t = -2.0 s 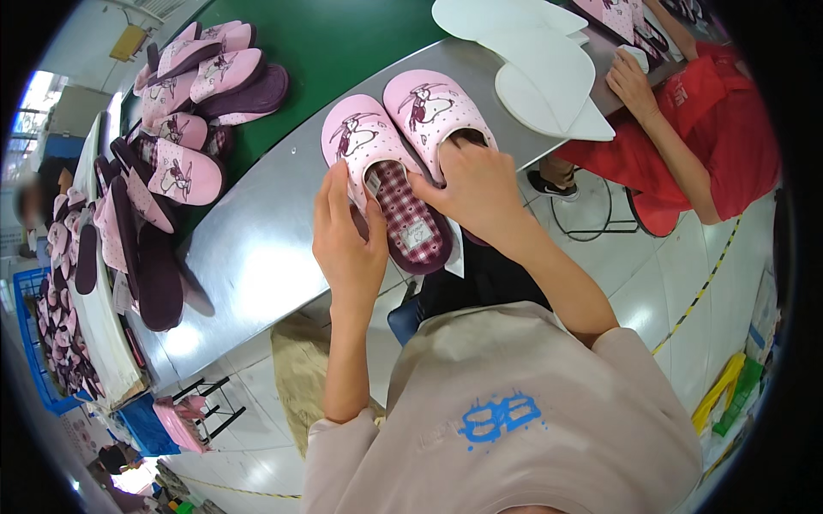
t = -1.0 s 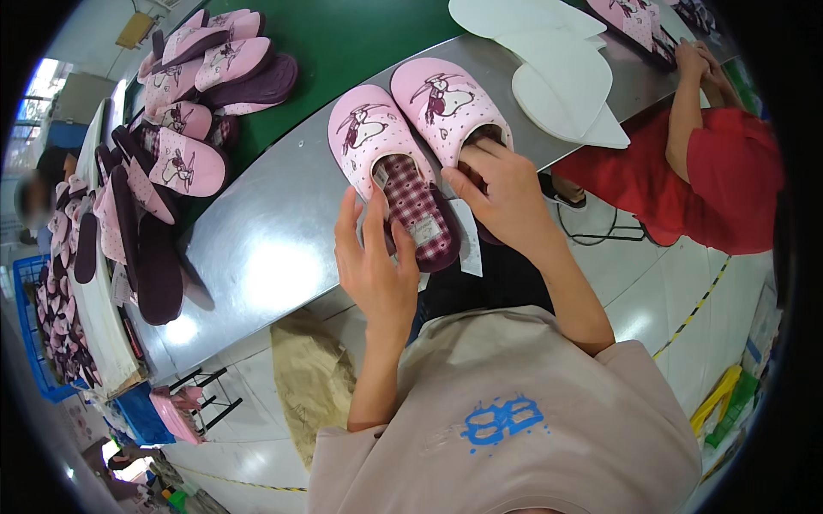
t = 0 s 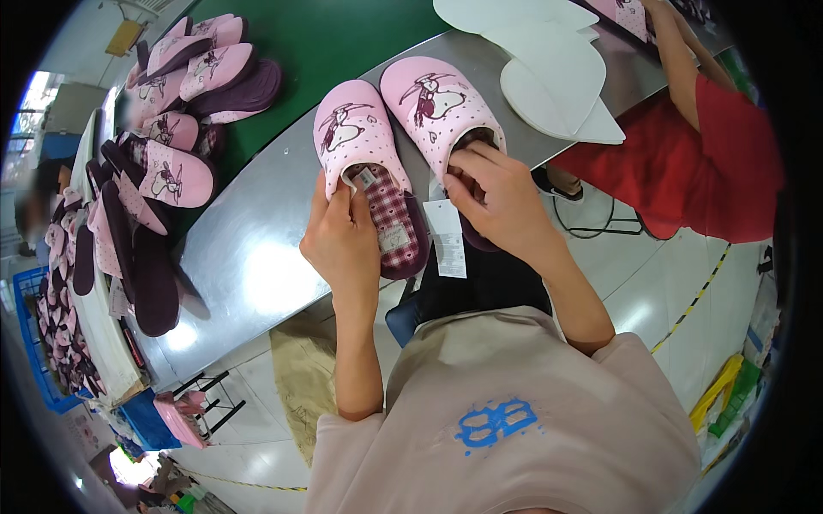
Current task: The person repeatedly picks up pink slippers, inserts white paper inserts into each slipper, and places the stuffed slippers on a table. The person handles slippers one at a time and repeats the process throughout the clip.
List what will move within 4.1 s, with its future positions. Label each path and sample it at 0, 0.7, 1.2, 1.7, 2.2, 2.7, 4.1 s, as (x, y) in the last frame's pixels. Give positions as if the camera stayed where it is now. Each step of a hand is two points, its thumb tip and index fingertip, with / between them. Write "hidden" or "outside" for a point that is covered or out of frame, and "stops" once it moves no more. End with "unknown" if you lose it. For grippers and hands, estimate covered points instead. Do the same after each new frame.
pink cartoon slipper: (368, 175) (372, 174) (368, 176) outside hidden hidden hidden
pink cartoon slipper: (212, 71) (212, 71) (212, 71) (212, 71) (212, 71) (228, 83) (427, 202)
left hand: (350, 198)/(349, 193) (355, 200)/(353, 191) (357, 222)/(354, 197) outside (224, 82)/(196, 72) (237, 72)/(219, 74) (434, 222)/(424, 160)
right hand: (450, 180)/(448, 166) (448, 154)/(461, 151) (450, 171)/(463, 172) outside (480, 139)/(479, 139) (486, 134)/(488, 137) (505, 165)/(501, 139)

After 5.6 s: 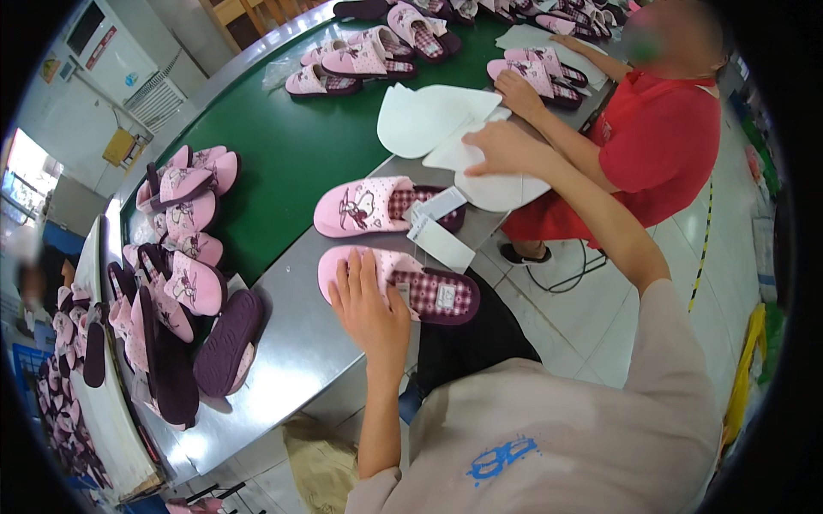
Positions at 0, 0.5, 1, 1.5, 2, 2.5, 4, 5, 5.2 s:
white paper insert: (469, 144) (469, 144) (469, 144) (469, 144) (461, 138) (446, 132) (432, 352) (426, 326) (440, 323)
left hand: (378, 286)/(372, 256) (384, 281)/(375, 251) (401, 285)/(378, 263) (405, 302)/(378, 272) (404, 319)/(393, 268) (404, 322)/(393, 272) (452, 427)/(343, 303) (405, 356)/(363, 299) (396, 341)/(372, 305)
right hand: (474, 173)/(472, 145) (461, 171)/(460, 140) (470, 161)/(469, 131) (473, 151)/(471, 130) (435, 165)/(432, 137) (445, 158)/(448, 138) (473, 308)/(446, 322) (463, 328)/(450, 300) (465, 337)/(457, 306)

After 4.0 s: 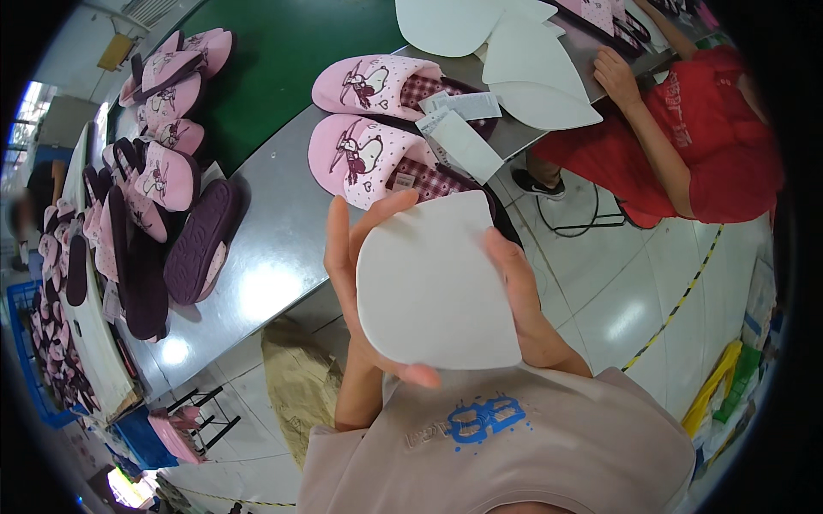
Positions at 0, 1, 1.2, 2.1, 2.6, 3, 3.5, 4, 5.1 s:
pink cartoon slipper: (392, 167) (392, 167) (392, 167) (397, 179) (398, 169) (416, 157) (405, 155) (410, 153) (408, 167)
white paper insert: (435, 283) (433, 247) (452, 244) (492, 210) (416, 155) hidden hidden hidden hidden
left hand: (442, 381)/(327, 199) (397, 280)/(354, 197) (388, 257)/(365, 206) (384, 220)/(364, 121) (386, 209)/(367, 120) (410, 190)/(384, 114) (402, 164)/(377, 116) (372, 133)/(365, 119) (339, 164)/(364, 149)
right hand: (487, 231)/(451, 241) (475, 255)/(462, 216) (474, 266)/(471, 225) (513, 237)/(516, 207) (426, 177)/(425, 136) (420, 137)/(390, 102) (438, 143)/(425, 122) (409, 176)/(424, 154) (433, 220)/(414, 186)

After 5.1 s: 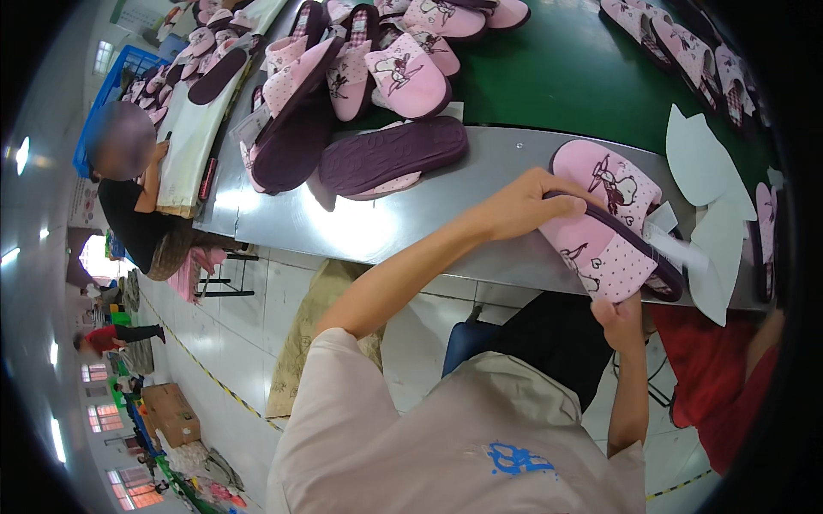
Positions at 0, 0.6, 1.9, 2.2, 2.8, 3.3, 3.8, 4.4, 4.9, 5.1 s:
pink cartoon slipper: (607, 251) (593, 268) (562, 254) (566, 256) (638, 320) stops
white paper insert: hidden hidden (711, 175) (693, 150) (666, 265) (633, 225) (637, 252) (675, 253) (643, 300) (664, 321)
left hand: (581, 211)/(597, 213) (564, 237)/(578, 227) (540, 161)/(536, 161) (580, 241)/(578, 228) (618, 240)/(624, 218) (605, 237)/(596, 188) (610, 237)/(612, 149) (621, 257)/(625, 226) (633, 289)/(609, 183) (648, 329)/(651, 242)
right hand: (589, 302)/(591, 263) (552, 296)/(546, 273) (683, 186)/(694, 172) (682, 156)/(683, 146) (682, 270)/(680, 266) (676, 256)/(653, 232) (641, 336)/(630, 284) (653, 289)/(709, 251) (639, 335)/(655, 306) (644, 362)/(664, 299)

